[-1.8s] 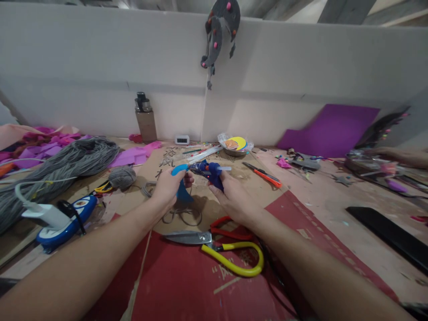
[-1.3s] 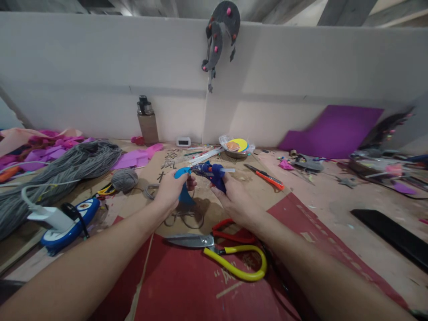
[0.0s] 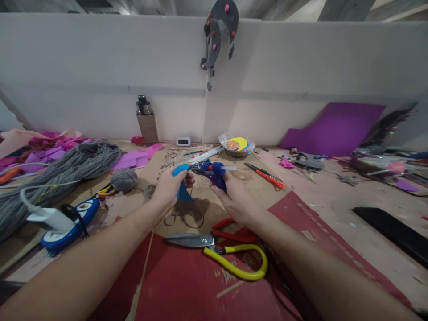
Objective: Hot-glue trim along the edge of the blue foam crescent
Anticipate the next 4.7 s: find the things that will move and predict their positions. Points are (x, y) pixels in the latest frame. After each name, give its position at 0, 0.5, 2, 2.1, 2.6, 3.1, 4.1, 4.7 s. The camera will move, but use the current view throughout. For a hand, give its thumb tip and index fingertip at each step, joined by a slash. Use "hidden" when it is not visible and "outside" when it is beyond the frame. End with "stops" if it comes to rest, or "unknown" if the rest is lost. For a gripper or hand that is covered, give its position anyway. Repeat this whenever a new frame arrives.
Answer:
blue foam crescent: (182, 184) (182, 183) (181, 178) (178, 174) (133, 148) (171, 172) (181, 178) (187, 184)
blue hot glue gun: (215, 170) (216, 170) hidden (247, 182) stops
gray yarn strand: (185, 216) (185, 215) (183, 214) (183, 210) (181, 178) (180, 202) (199, 199) (206, 199)
left hand: (191, 171)/(189, 172) (191, 170)/(189, 172) (191, 161)/(189, 163) (186, 156)/(184, 158) (135, 129)/(128, 130) (180, 150)/(177, 151) (191, 163)/(187, 163) (201, 172)/(197, 173)
right hand: (213, 184)/(211, 175) (214, 184)/(211, 174) (208, 171)/(212, 167) (191, 176)/(192, 167) (185, 173)/(183, 175) (194, 166)/(197, 157) (200, 173)/(200, 174) (207, 172)/(201, 173)

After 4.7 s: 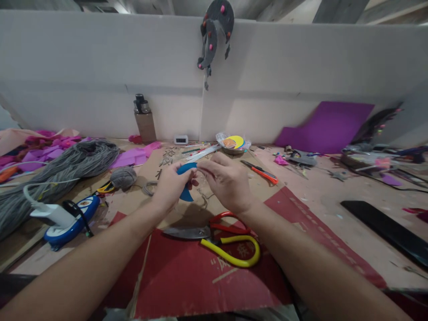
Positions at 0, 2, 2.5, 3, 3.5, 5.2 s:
blue foam crescent: (185, 180) (195, 155) (184, 153) (188, 154) (188, 154) (175, 149)
gray yarn strand: (203, 194) (206, 189) (206, 195) (207, 195) (210, 197) (205, 185)
left hand: (198, 169)/(194, 169) (185, 158)/(185, 158) (197, 165)/(193, 169) (199, 167)/(196, 170) (202, 169)/(201, 168) (191, 161)/(189, 162)
right hand: (203, 168)/(198, 170) (208, 164)/(209, 168) (204, 168)/(204, 172) (204, 166)/(204, 170) (206, 164)/(209, 171) (208, 163)/(208, 172)

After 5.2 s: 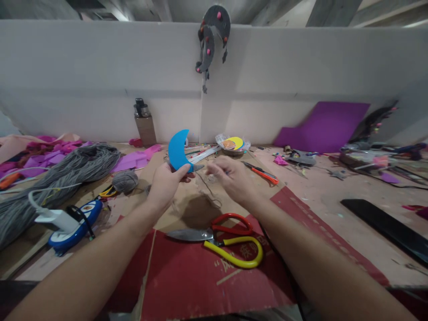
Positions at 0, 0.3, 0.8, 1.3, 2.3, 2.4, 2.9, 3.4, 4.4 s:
blue hot glue gun: hidden (233, 175) (236, 158) (223, 164) (219, 170) (219, 170) (220, 169) (220, 169) (235, 173)
gray yarn strand: (207, 187) (202, 192) (197, 194) (199, 194) stops
left hand: (192, 164)/(190, 165) (185, 160)/(183, 162) (184, 162)/(180, 162) (184, 163)/(181, 164) (187, 165)/(185, 166) (187, 164)/(185, 165) (187, 164)/(185, 166) (188, 164)/(186, 165) (192, 167)/(190, 170)
right hand: (210, 166)/(210, 175) (235, 186)/(240, 185) (233, 170)/(236, 168) (221, 180)/(222, 167) (219, 184)/(217, 167) (219, 184)/(217, 167) (219, 183)/(217, 167) (220, 184)/(218, 165) (239, 174)/(245, 173)

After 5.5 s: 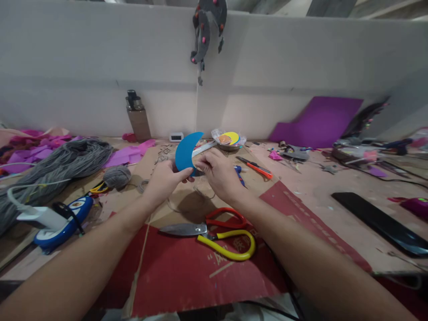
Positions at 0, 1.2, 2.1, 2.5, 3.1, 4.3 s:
blue foam crescent: (184, 154) (180, 178) (180, 190) (182, 192) (177, 182) (172, 177)
blue hot glue gun: (239, 173) (239, 173) (239, 173) (239, 173) (239, 173) (234, 158)
gray yarn strand: (202, 194) (214, 195) (214, 193) (214, 194) (197, 194) (195, 191)
left hand: (194, 168)/(191, 172) (190, 163)/(192, 168) (199, 184)/(197, 181) (200, 185)/(198, 181) (189, 169)/(189, 170) (181, 166)/(174, 162)
right hand: (198, 161)/(200, 169) (202, 168)/(207, 173) (200, 176)/(206, 177) (199, 175)/(206, 176) (194, 181)/(192, 183) (232, 172)/(236, 170)

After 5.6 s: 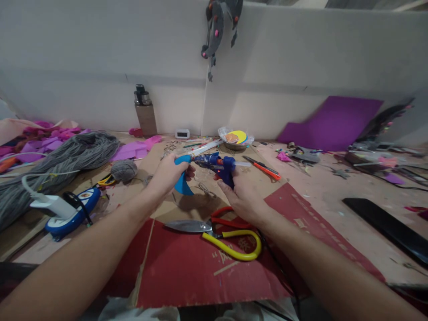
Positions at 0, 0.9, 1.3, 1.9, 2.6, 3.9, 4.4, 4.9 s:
blue foam crescent: (181, 177) (183, 178) (183, 175) (181, 172) (189, 177) (193, 178) (195, 169) (192, 171)
blue hot glue gun: (220, 165) (233, 156) (229, 174) (229, 174) hidden hidden hidden hidden
gray yarn strand: (203, 189) (203, 191) (205, 189) (202, 190) (213, 186) (225, 186) (218, 190) (215, 192)
left hand: (192, 165)/(188, 162) (195, 165)/(189, 163) (194, 159)/(192, 160) (190, 156)/(185, 156) (203, 166)/(198, 165) (209, 173)/(202, 172) (205, 171)/(203, 171) (200, 172)/(201, 172)
right hand: (220, 180)/(217, 169) (229, 168)/(229, 166) (230, 163)/(233, 161) (201, 163)/(196, 165) (207, 157)/(206, 160) (210, 159)/(214, 164) (209, 162)/(212, 169) (204, 168)/(208, 171)

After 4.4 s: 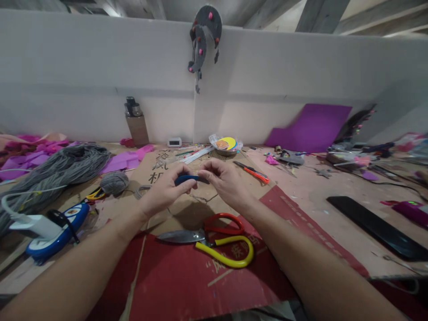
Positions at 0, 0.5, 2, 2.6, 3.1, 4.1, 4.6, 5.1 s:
blue foam crescent: (186, 179) (183, 181) (193, 158) (186, 162) (186, 161) (168, 160) (158, 156) (157, 157)
blue hot glue gun: (220, 182) (220, 182) (220, 182) (220, 182) (220, 182) (220, 182) (220, 182) (224, 172)
gray yarn strand: (209, 199) (206, 201) (205, 199) (209, 202) (212, 201) (199, 198) (192, 194) (193, 193)
left hand: (196, 181)/(194, 181) (191, 182)/(192, 182) (191, 175)/(195, 175) (197, 177)/(193, 172) (198, 181)/(196, 175) (187, 168)/(186, 170) (176, 162)/(174, 167) (174, 164)/(170, 170)
right hand: (199, 172)/(202, 178) (194, 177)/(199, 180) (202, 172)/(205, 175) (198, 175)/(201, 177) (199, 173)/(205, 177) (193, 182)/(194, 185) (229, 170)/(230, 177) (223, 183)/(227, 181)

